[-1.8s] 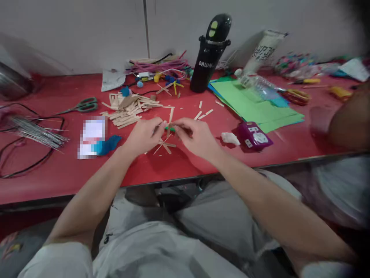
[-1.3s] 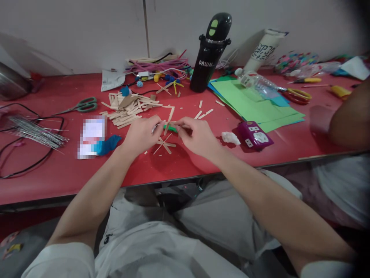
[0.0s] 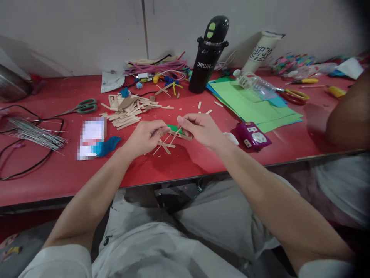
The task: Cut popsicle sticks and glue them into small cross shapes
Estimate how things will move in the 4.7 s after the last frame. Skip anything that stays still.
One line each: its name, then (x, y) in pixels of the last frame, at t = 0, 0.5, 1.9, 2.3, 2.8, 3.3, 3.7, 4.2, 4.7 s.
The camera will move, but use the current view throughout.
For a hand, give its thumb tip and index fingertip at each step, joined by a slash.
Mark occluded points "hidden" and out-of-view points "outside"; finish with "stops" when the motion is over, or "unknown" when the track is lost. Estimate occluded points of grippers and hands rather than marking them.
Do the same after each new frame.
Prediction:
popsicle stick cross on a thin skewer: (176, 134) (176, 134) (172, 124) (166, 120) (169, 123) (168, 122) (170, 121) stops
small crumpled white tissue: hidden hidden (152, 128) (151, 128) (155, 132) (154, 130) (153, 130) (152, 128) (157, 136)
left hand: (168, 129)/(166, 136) (169, 127)/(160, 137) (167, 125)/(165, 126) (162, 123)/(162, 127) (165, 127)/(165, 130) (164, 124)/(164, 129) (164, 125)/(168, 125) (167, 125)/(167, 128) (167, 120)/(164, 134)
right hand: (175, 117)/(185, 132) (174, 123)/(181, 132) (175, 122)/(176, 125) (172, 126)/(173, 119) (173, 127)/(169, 129) (171, 125)/(170, 130) (174, 124)/(176, 130) (177, 120)/(178, 127) (179, 121)/(179, 127)

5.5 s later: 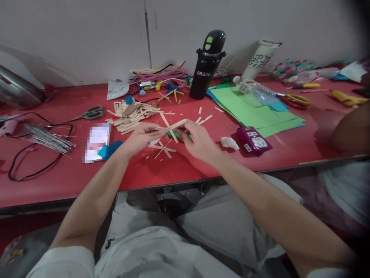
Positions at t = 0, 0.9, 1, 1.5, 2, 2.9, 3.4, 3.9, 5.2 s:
popsicle stick cross on a thin skewer: (170, 128) (170, 135) (170, 135) (171, 138) (166, 130) (165, 128) (169, 122) (167, 121) (170, 127)
left hand: (167, 133)/(165, 138) (166, 139)/(165, 143) (166, 140)/(165, 143) (167, 144)/(165, 147) (163, 131)/(160, 137) (160, 121)/(158, 132) (164, 123)/(162, 133) (165, 130)/(161, 136) (168, 133)/(156, 141)
right hand: (181, 132)/(174, 132) (180, 136)/(173, 135) (180, 137)/(173, 136) (183, 140)/(172, 139) (174, 138)/(168, 134) (176, 127)/(174, 130) (180, 122)/(178, 126) (179, 126)/(173, 126) (175, 129)/(170, 132)

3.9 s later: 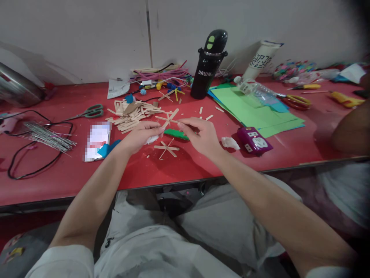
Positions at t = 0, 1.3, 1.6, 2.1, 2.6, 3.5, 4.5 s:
popsicle stick cross on a thin skewer: (169, 120) (172, 126) (171, 125) (188, 114) (223, 110) (219, 112) (219, 112)
popsicle stick cross on a thin skewer: (167, 148) (167, 148) (167, 148) (167, 148) (167, 148) (167, 147) (186, 123)
left hand: (166, 130)/(162, 135) (169, 132)/(157, 140) (169, 130)/(158, 140) (163, 121)/(158, 139) (164, 123)/(154, 143) (167, 141)/(163, 141) (168, 134)/(166, 136)
right hand: (180, 125)/(174, 125) (176, 129)/(171, 131) (176, 128)/(176, 129) (200, 114)/(198, 121) (231, 112)/(228, 116) (232, 105)/(231, 101) (191, 131)/(197, 139)

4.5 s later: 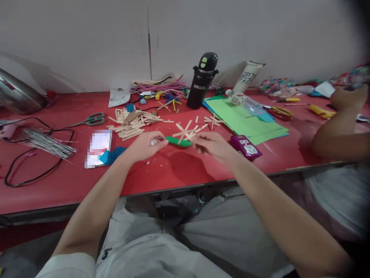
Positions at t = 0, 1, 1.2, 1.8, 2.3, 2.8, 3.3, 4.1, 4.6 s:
popsicle stick cross on a thin skewer: (184, 132) (213, 134) stops
small crumpled white tissue: (154, 142) (160, 142) (165, 145) (163, 154) (165, 172) (170, 175) (160, 168) (116, 125) (119, 129)
left hand: (168, 142)/(166, 143) (164, 135)/(167, 135) (169, 141)/(171, 139) (161, 151)/(160, 145) (164, 167)/(166, 164) (170, 171)/(176, 169) (161, 166)/(168, 166) (126, 123)/(123, 128) (128, 133)/(129, 133)
right hand: (189, 139)/(194, 146) (177, 145)/(174, 145) (168, 148)/(165, 147) (168, 154)/(163, 151) (170, 171)/(170, 172) (175, 171)/(176, 175) (167, 173)/(163, 173) (167, 131)/(166, 132) (171, 134)/(171, 134)

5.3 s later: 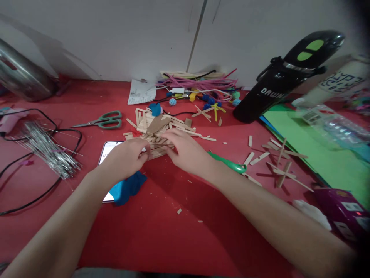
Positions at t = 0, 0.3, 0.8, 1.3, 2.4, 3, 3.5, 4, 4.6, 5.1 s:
small crumpled white tissue: (143, 150) (139, 148) (135, 144) hidden hidden hidden hidden hidden hidden hidden
banded bundle of popsicle sticks: (158, 132) (157, 133) (159, 129) (168, 142) (163, 160) (161, 156) (161, 159) (161, 159) (162, 165) (156, 161)
brown paper strip: (157, 124) (157, 126) (163, 123) (178, 141) (174, 169) (171, 159) (193, 162) (189, 169) (182, 179) (194, 167)
left hand: (147, 153)/(148, 153) (147, 151)/(145, 151) (144, 146)/(141, 149) unknown
right hand: (169, 145)/(158, 138) (155, 138)/(155, 121) (161, 136)/(163, 113) (178, 161)/(176, 127) (188, 148)/(183, 141) (178, 151)/(182, 155) (191, 143)/(199, 153) unknown

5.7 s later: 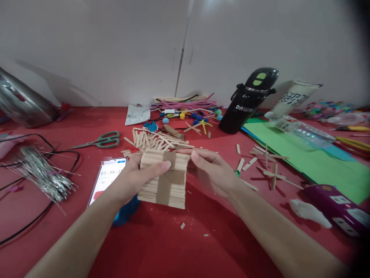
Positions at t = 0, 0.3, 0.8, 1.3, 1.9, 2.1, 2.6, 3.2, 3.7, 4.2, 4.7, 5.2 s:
banded bundle of popsicle sticks: (164, 179) (165, 185) (166, 186) (164, 183) (163, 177) (173, 192) (176, 200) (173, 205) (172, 197) (165, 182) (172, 178) (173, 180)
left hand: (170, 161)/(168, 157) (175, 165)/(170, 160) (176, 166)/(173, 160) (175, 166)/(171, 160) (156, 145)/(163, 154) (157, 158)/(165, 165) (168, 150)/(179, 174) (167, 151)/(174, 163) (164, 146)/(170, 171) (144, 136)/(159, 155) (154, 143)/(174, 156) (154, 148)/(167, 153)
right hand: (190, 153)/(179, 153) (192, 158)/(182, 158) (190, 159)/(182, 158) (187, 158)/(181, 157) (181, 150)/(177, 155) (184, 157)/(174, 159) (186, 151)/(170, 151) (168, 161)/(157, 155) (179, 148)/(165, 161) (175, 157)/(166, 159) (191, 141)/(167, 152) (199, 139)/(166, 148)

